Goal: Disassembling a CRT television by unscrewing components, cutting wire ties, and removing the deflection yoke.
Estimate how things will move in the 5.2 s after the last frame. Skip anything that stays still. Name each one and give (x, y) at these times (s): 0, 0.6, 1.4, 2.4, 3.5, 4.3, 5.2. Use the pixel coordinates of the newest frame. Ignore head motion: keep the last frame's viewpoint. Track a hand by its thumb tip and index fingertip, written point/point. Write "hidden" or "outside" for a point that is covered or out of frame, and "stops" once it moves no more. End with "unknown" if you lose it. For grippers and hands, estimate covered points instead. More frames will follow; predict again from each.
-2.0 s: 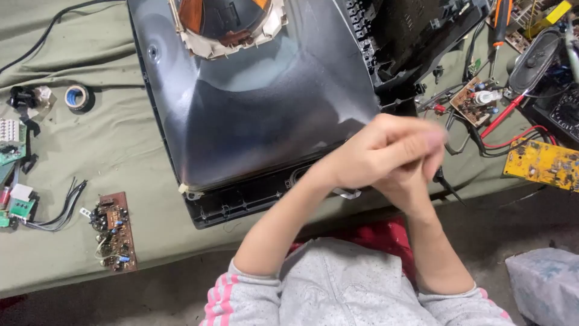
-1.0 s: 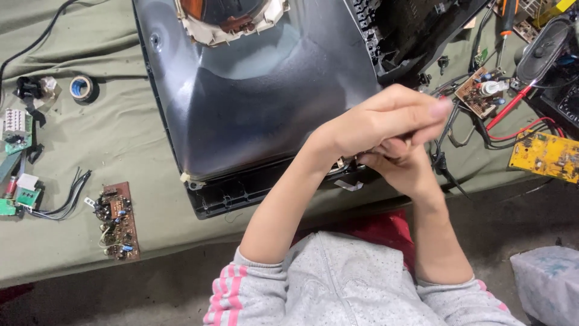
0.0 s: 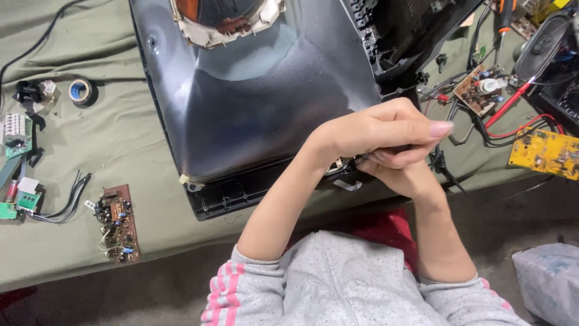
purple-handled screwdriver: hidden (391, 133) (374, 126) (386, 119) (386, 141) (377, 140) (383, 141)
left hand: (439, 127)/(388, 163) (433, 133)/(414, 70) (367, 152)/(364, 128) (363, 144)/(360, 120) (363, 160)/(360, 137) (364, 154)/(355, 148) (353, 154)/(355, 143)
right hand: (368, 159)/(380, 159) (384, 153)/(378, 120) (362, 157)/(352, 115) (360, 139)/(341, 132) (357, 171)/(343, 172) (348, 157)/(339, 170) (342, 155)/(333, 160)

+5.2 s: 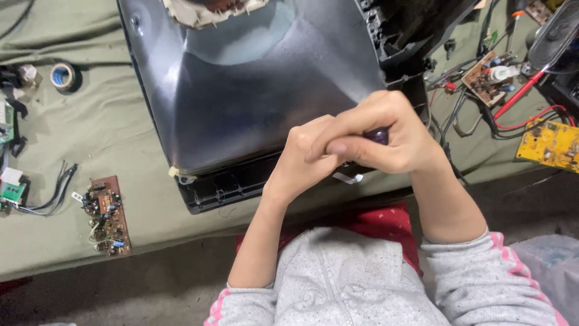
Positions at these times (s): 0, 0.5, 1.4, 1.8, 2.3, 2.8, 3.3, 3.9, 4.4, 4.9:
purple-handled screwdriver: (375, 137) (374, 136) (367, 135) (382, 118) (377, 140) (407, 158) (375, 135) (401, 150) (401, 152) (417, 188)
left hand: (346, 151)/(347, 139) (342, 155)/(349, 137) (336, 145)/(340, 152) (346, 145)/(360, 134) (348, 163)/(342, 156) (354, 158)/(366, 132) (343, 153)/(347, 146) (356, 160)/(367, 128) (356, 159)/(365, 133) (326, 160)/(332, 152)
right hand: (332, 154)/(323, 159) (337, 157)/(326, 142) (339, 155)/(325, 148) (346, 94)/(331, 97) (350, 178)/(328, 182) (383, 118)/(371, 98) (345, 168)/(332, 162) (374, 121)/(369, 98) (383, 121)/(385, 92) (404, 166)/(402, 146)

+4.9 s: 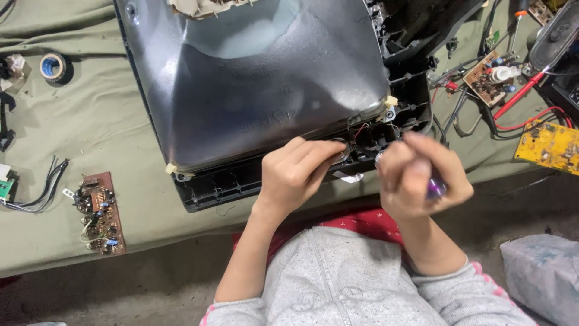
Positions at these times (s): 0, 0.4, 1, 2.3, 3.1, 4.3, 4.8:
purple-handled screwdriver: (425, 183) (451, 208) (381, 207) (400, 222) (77, 178) hidden hidden
left hand: (332, 153)/(339, 145) (364, 153)/(347, 138) (342, 154)/(341, 151) (347, 204)/(370, 214) (94, 179)/(89, 175) unknown
right hand: (412, 161)/(412, 139) (478, 228)/(483, 221) (370, 183)/(363, 169) (337, 251)/(332, 259) (331, 255)/(322, 245) (402, 224)/(394, 211) (560, 107)/(552, 97)

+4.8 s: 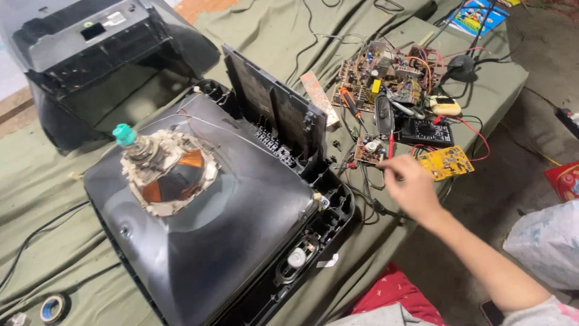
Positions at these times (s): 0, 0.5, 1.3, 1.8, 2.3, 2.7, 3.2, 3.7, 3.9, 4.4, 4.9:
opened CRT television: (208, 190) (208, 190) (228, 211) (231, 217) (236, 219) (239, 226) (248, 230) (231, 220) stops
right hand: (386, 171)/(378, 168) (381, 172)/(374, 165) (306, 147)/(314, 123) (321, 140)/(311, 120) (322, 150)/(317, 127) (339, 164)/(333, 140) (367, 168)/(358, 148) (286, 159)/(267, 136) (206, 211)/(184, 184) (190, 196)/(173, 189) (196, 194)/(183, 191)

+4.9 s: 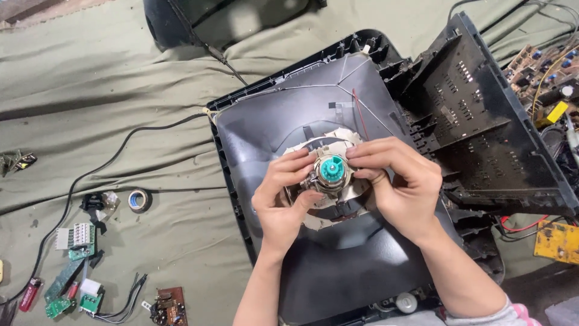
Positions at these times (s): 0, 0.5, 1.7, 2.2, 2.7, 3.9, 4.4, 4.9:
grey-handled scissors: (573, 143) (573, 143) (575, 150) (569, 195) (563, 244) hidden hidden (443, 254)
right hand: (362, 170)/(354, 165) (355, 166)/(352, 168) outside unknown

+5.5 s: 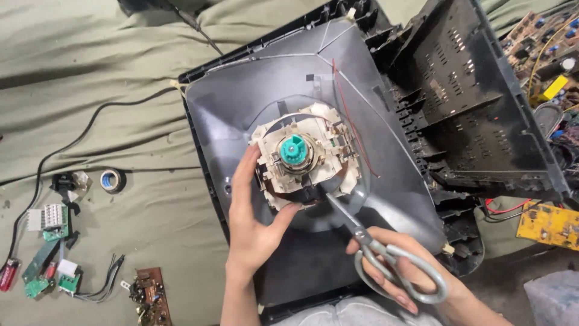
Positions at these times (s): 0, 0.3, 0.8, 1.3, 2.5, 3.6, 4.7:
grey-handled scissors: (375, 249) (361, 241) (350, 225) (354, 218) (379, 226) (371, 215) (368, 231)
left hand: (295, 207)/(257, 152) (290, 195)/(265, 150) (289, 189)/(280, 171) (285, 193)/(275, 174) (280, 195)/(275, 178) (303, 188)/(292, 185) (300, 200)/(292, 196)
right hand: (403, 257)/(351, 249) (371, 250)/(334, 241) (348, 230)/(322, 221) (348, 215)/(319, 223) (380, 236)/(355, 223) (367, 237)/(350, 195) (368, 257)/(349, 215)

